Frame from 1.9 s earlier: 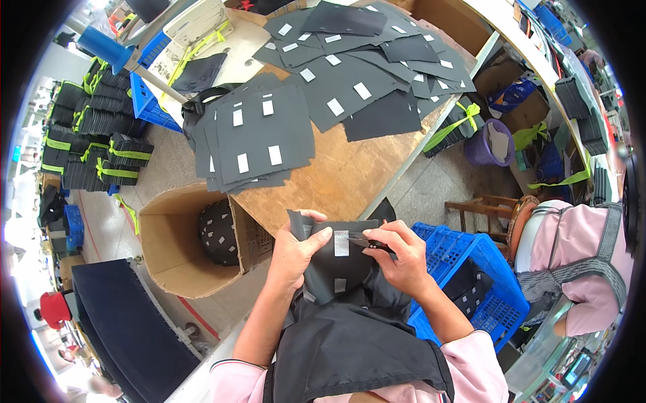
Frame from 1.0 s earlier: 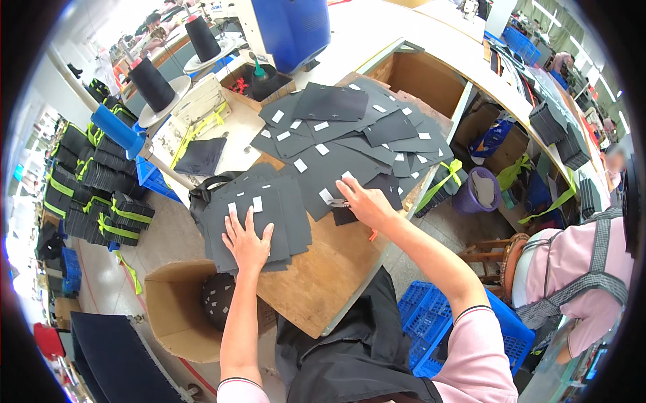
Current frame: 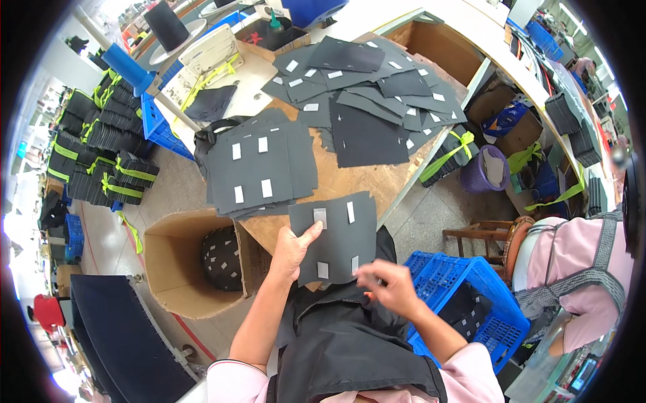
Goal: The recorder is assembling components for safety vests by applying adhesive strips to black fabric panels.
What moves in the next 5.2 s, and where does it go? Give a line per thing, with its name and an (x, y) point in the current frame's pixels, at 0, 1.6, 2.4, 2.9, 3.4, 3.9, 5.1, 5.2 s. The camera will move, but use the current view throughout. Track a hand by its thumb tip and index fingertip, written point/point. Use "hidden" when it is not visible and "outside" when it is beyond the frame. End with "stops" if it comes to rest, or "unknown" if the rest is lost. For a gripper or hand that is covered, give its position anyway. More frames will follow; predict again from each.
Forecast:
thread snips with orange cord: (376, 281) (355, 257) (367, 263) (374, 265) (393, 260) (377, 250) (373, 273) (370, 278)
black fabric panel with white strips: (335, 238) (328, 285) (325, 288) (329, 284) (339, 279) (336, 286) (322, 255) (321, 255)
left hand: (322, 223)/(323, 221) (340, 267)/(338, 255) (341, 270)/(340, 261) (345, 271)/(342, 261) (340, 272)/(339, 266) (343, 261)/(343, 255) (309, 240)/(301, 226) (310, 240)/(299, 225)
right hand: (360, 279)/(357, 275) (365, 265)/(365, 254) (365, 271)/(366, 255) (368, 269)/(373, 258) (378, 274)/(376, 239) (359, 264)/(367, 254) (363, 270)/(351, 266) (363, 274)/(351, 278)

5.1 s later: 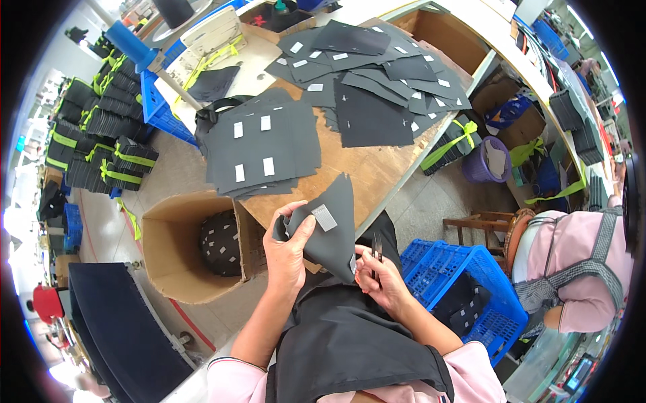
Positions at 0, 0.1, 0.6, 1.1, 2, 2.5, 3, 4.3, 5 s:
thread snips with orange cord: (376, 256) (373, 261) (392, 248) (351, 236) (378, 233) (362, 248) (359, 250) (369, 249) (395, 108)
black fabric panel with white strips: (327, 232) (328, 231) (332, 244) (338, 259) (327, 228) (330, 262) (334, 263) (334, 260) (262, 165)
left hand: (313, 218)/(305, 203) (314, 218)/(303, 203) (318, 227)/(310, 208) (331, 240)/(327, 219) (311, 250)/(232, 193) (343, 252)/(339, 229) (343, 259)/(342, 236) (333, 233)/(329, 228) (253, 153)/(208, 135)
right hand: (366, 252)/(354, 248) (366, 257)/(354, 260) (380, 252)/(393, 234) (363, 244)/(361, 233) (362, 240)/(366, 231) (359, 254)/(364, 237) (359, 257)/(364, 240) (366, 256)/(372, 243) (388, 110)/(393, 109)

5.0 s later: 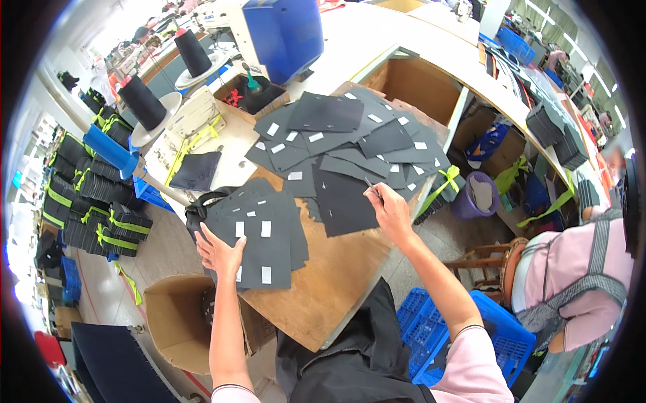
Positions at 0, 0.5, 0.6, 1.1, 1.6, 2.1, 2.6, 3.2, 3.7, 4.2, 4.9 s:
thread snips with orange cord: (374, 190) (296, 229) (296, 229) (319, 223) (326, 242) (338, 253) (407, 180) (384, 161) (366, 212) (377, 228) (383, 300)
black fabric panel with white strips: (254, 252) (262, 252) (262, 252) (282, 252) (223, 307) hidden hidden hidden hidden hidden hidden
stack of black fabric panels: (254, 230) (256, 236) (258, 237) (284, 231) (232, 278) (221, 316) stops
black fabric panel with white strips: (326, 113) (326, 113) (326, 113) (326, 113) (326, 113) (326, 113) (326, 113) (332, 120) (311, 153) (276, 307) (310, 329)
loose pile of black fabric panels: (355, 151) (355, 151) (355, 151) (355, 151) (355, 151) (355, 151) (355, 151) (355, 154) (341, 176) (336, 181) (336, 181)
left hand: (244, 241)/(200, 226) (239, 248)/(210, 240) (242, 253)/(210, 245) (255, 252)/(238, 238) (205, 319)/(199, 311) (221, 326)/(200, 322) (299, 174)/(291, 149) (323, 145)/(324, 127) (293, 173)/(288, 175) (281, 291)/(287, 284) (289, 323)/(295, 310)
right hand: (367, 194)/(373, 191) (294, 235)/(293, 231) (294, 234)/(294, 231) (311, 222)/(309, 224) (316, 240)/(311, 242) (329, 259)/(327, 262) (395, 177)/(391, 179) (375, 164)/(387, 142) (365, 217)/(369, 193) (361, 225)/(359, 208) (368, 302)/(372, 304)

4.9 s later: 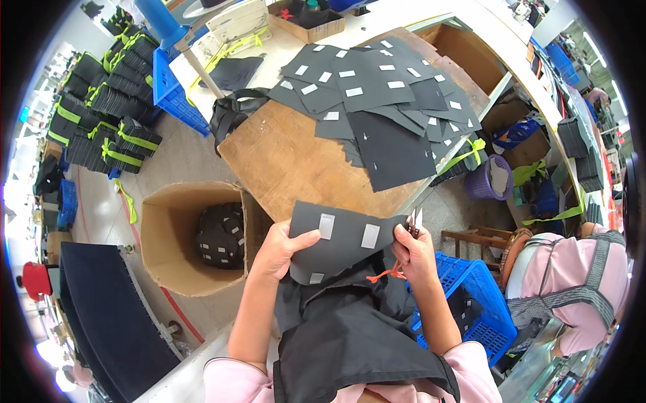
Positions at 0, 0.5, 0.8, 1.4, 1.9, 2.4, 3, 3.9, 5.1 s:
thread snips with orange cord: (414, 226) (368, 232) (362, 239) (371, 239) (378, 238) (376, 225) (367, 245) (392, 225) (370, 244)
black fabric panel with white strips: (338, 240) (334, 252) (338, 256) (339, 259) (336, 257) (338, 262) (344, 261) (332, 213) (340, 264)
left hand: (314, 231)/(320, 220) (342, 239)/(331, 213) (345, 247)/(333, 217) (349, 249)/(341, 221) (345, 248)/(341, 228) (352, 244)/(347, 233) (338, 236)/(338, 240) (278, 226)/(253, 202) (342, 243)/(347, 235)
right hand: (398, 225)/(401, 229) (361, 239)/(367, 220) (364, 243)/(367, 232) (374, 246)/(378, 233) (376, 242)/(380, 228) (356, 235)/(361, 222) (369, 251)/(372, 239) (371, 230)/(369, 227) (370, 250)/(373, 236)

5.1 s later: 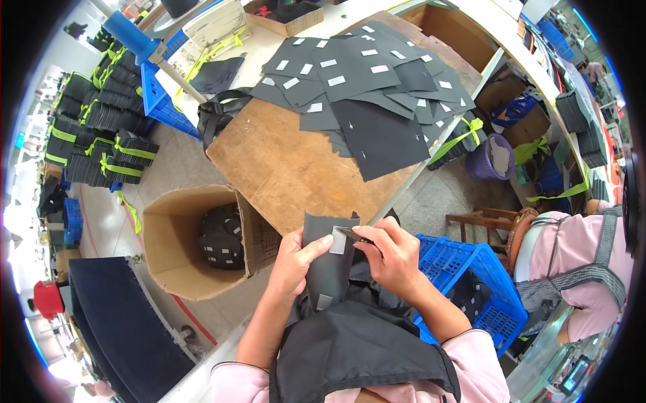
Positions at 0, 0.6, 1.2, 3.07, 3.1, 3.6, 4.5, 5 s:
thread snips with orange cord: (359, 238) (380, 229) (379, 238) (420, 134) (419, 128) (402, 78) (393, 157) (410, 216)
black fabric panel with white strips: (329, 260) (327, 258) (338, 254) (288, 150) (286, 150) (263, 149) stops
black fabric panel with white strips: (353, 66) (353, 66) (353, 66) (353, 66) (353, 66) (358, 64) (352, 185) (364, 252)
left hand: (329, 238)/(336, 229) (327, 239)/(331, 230) (334, 235)/(331, 228) (295, 176)/(283, 149) (290, 174)/(277, 149) (264, 164)/(246, 143) (338, 178)/(330, 144) (342, 218)/(342, 208)
right hand: (361, 243)/(361, 229) (371, 233)/(372, 216) (367, 239)/(380, 219) (411, 131)/(411, 126) (410, 122)/(412, 116) (388, 74)/(395, 71) (376, 157)/(375, 160) (395, 215)/(393, 216)

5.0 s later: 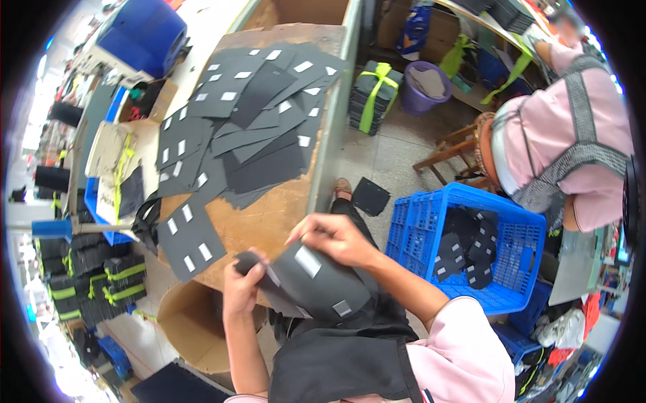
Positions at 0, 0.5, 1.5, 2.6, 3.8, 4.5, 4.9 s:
thread snips with orange cord: (321, 232) (311, 243) (304, 270) (300, 271) (304, 270) (310, 267) (315, 250)
black fabric panel with white strips: (303, 282) (286, 271) (281, 297) (280, 302) (284, 300) stops
left hand: (262, 268)/(262, 256) (277, 257)/(274, 246) (274, 277)/(276, 267) (279, 283)/(278, 270) (286, 280)/(286, 267) (283, 281)/(285, 269) (272, 279)/(277, 274)
right hand: (303, 241)/(305, 241) (303, 258)/(302, 233) (306, 273)/(297, 262) (314, 275)/(301, 264) (322, 272)/(307, 263) (321, 268)/(310, 259) (309, 268)/(308, 257)

